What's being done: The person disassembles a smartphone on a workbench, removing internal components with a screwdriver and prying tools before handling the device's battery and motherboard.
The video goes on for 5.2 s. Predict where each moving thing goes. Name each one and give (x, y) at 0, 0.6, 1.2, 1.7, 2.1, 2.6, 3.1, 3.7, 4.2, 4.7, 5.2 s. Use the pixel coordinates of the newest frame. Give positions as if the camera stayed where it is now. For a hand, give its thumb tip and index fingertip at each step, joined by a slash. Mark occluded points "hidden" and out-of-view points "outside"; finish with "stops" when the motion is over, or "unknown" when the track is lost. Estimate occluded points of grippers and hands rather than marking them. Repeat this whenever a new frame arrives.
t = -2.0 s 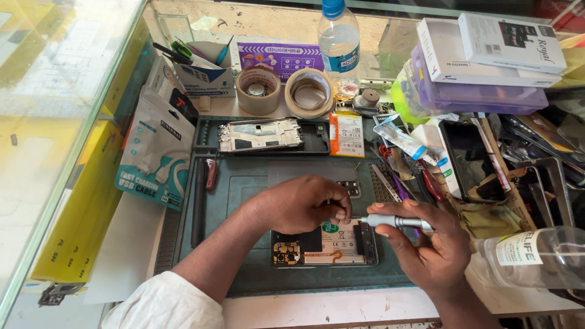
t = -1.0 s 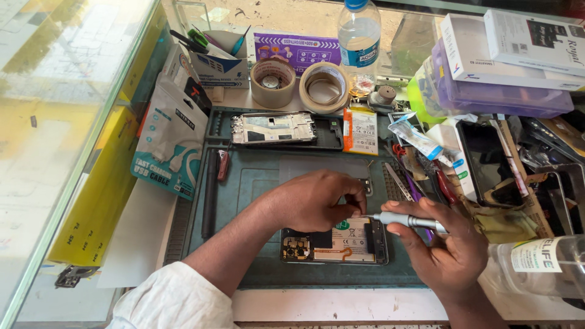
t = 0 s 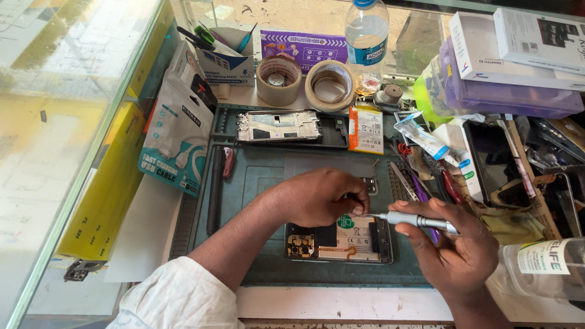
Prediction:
silver-grey precision screwdriver: (414, 219) (412, 220) (420, 206) (414, 206) (422, 207) (412, 203) (411, 202) (417, 203) (425, 201) (416, 203) (417, 206)
left hand: (356, 209)/(362, 210) (359, 214)/(365, 212) (325, 217)/(318, 203) (324, 221)/(316, 204) (324, 220)/(317, 205) (325, 218)/(318, 204) (325, 220)/(318, 205) (326, 222)/(319, 206) (294, 157)/(289, 152) (308, 180)/(310, 176) (335, 176)/(339, 172)
right hand: (405, 228)/(434, 196) (400, 229)/(430, 196) (409, 212)/(427, 180) (398, 212)/(413, 181) (402, 210)/(420, 181) (401, 210)/(411, 174) (401, 214)/(413, 171) (404, 212)/(415, 179) (412, 205)/(435, 171) (399, 210)/(415, 175) (405, 212)/(430, 180)

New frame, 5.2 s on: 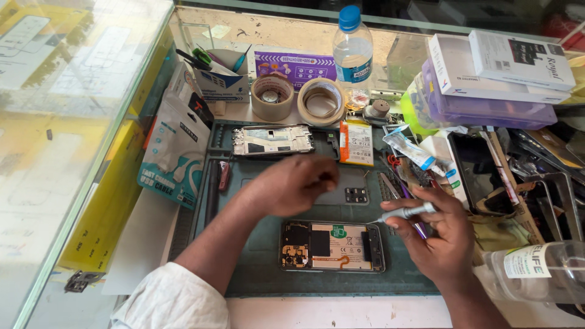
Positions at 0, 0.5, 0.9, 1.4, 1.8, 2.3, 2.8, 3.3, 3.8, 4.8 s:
left hand: (327, 186)/(331, 182) (353, 209)/(357, 208) (355, 207)/(359, 207) (354, 208)/(358, 206) (353, 207)/(359, 206) (356, 205)/(360, 205) (356, 207)/(357, 205) (352, 207)/(357, 206) (357, 201)/(359, 209) (330, 219)/(318, 208)
right hand: (394, 220)/(415, 188) (404, 225)/(432, 211) (401, 228)/(428, 212) (401, 229)/(425, 214) (398, 229)/(426, 216) (397, 229)/(424, 217) (395, 229)/(419, 217) (396, 227)/(421, 215) (397, 229)/(425, 217) (403, 227)/(434, 204)

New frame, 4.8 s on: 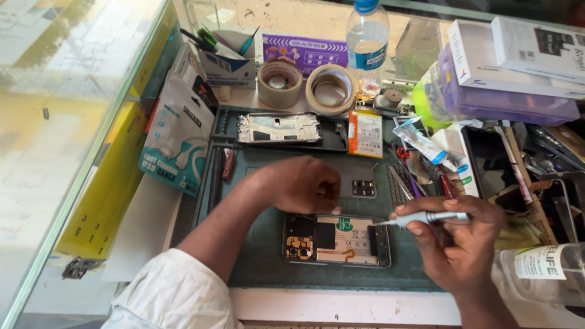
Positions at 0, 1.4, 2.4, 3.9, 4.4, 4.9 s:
silver-grey precision screwdriver: (423, 218) (411, 257) (413, 253) (418, 258) (422, 226) (408, 224)
left hand: (338, 213)/(325, 201) (322, 228)/(312, 210) (322, 229)/(312, 211) (316, 191)/(309, 181) (304, 184)/(308, 178) (304, 184)/(302, 176)
right hand: (416, 224)/(450, 202) (404, 275)/(397, 241) (398, 273)/(387, 227) (408, 279)/(405, 231) (403, 234)/(425, 195) (390, 232)/(410, 192)

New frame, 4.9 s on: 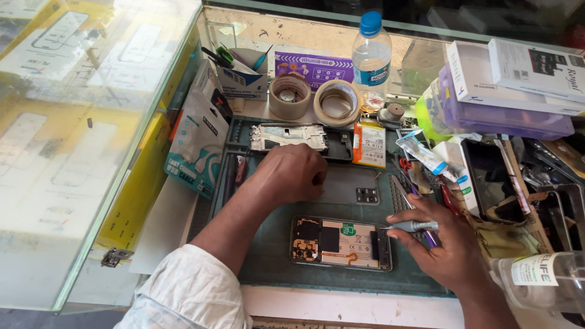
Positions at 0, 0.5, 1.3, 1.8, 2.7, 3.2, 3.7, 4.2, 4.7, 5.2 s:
silver-grey precision screwdriver: (411, 226) (405, 177) (376, 181) (398, 180) (387, 181) (389, 179) (344, 207) (335, 209) stops
left hand: (316, 189)/(314, 181) (315, 188)/(317, 182) (319, 181)/(324, 179) (351, 169)/(351, 175) (351, 162)/(351, 173) (349, 166)/(351, 174) (294, 220)/(287, 211) stops
right hand: (394, 234)/(412, 196) (388, 183)/(415, 138) (363, 188)/(378, 149) (384, 184)/(416, 154) (376, 187)/(396, 166) (377, 186)/(403, 158) (336, 219)/(344, 186) (328, 222)/(333, 189) stops

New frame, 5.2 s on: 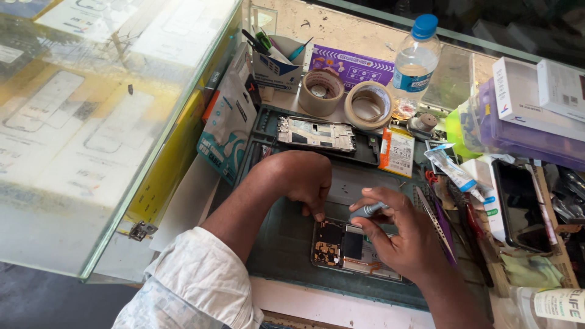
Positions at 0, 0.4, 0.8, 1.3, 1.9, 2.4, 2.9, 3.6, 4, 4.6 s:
silver-grey precision screwdriver: (367, 211) (366, 211) (364, 211) (369, 214) (370, 213) (372, 212) (367, 217) (363, 218) (366, 216) (403, 199)
left hand: (318, 221)/(310, 211) (318, 222)/(312, 211) (318, 221)/(312, 211) (318, 221)/(312, 211) (319, 222)/(312, 211) (331, 181)/(334, 173) (343, 181)/(342, 176) (345, 186)/(341, 179) (349, 183)/(348, 171) (360, 184)/(364, 175)
right hand: (356, 223)/(369, 187) (355, 224)/(367, 189) (359, 224)/(361, 187) (351, 225)/(361, 188) (349, 226)/(362, 184) (353, 222)/(364, 183) (356, 230)/(355, 186) (354, 232)/(353, 191) (354, 231)/(357, 191) (398, 202)/(423, 166)

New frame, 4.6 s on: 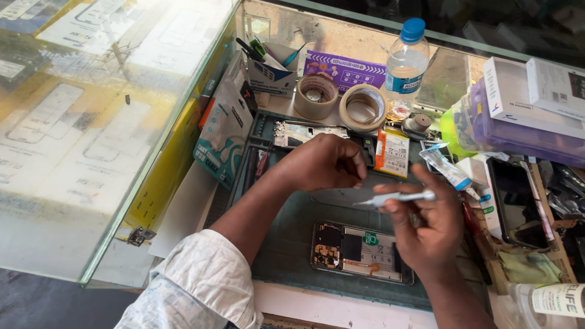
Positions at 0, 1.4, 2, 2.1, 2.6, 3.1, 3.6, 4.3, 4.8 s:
silver-grey precision screwdriver: (398, 198) (410, 189) (361, 216) (360, 216) (339, 245) (345, 234) (338, 240) stops
left hand: (356, 186)/(359, 177) (358, 189)/(373, 173) (310, 222)/(304, 210) stops
right hand: (392, 202)/(416, 166) (403, 193)/(431, 159) (352, 227)/(363, 196) (353, 225)/(362, 194) (336, 258)/(336, 224) (338, 246)/(342, 212) (331, 253)/(332, 220) (329, 258)/(330, 220) (329, 254)/(330, 213)

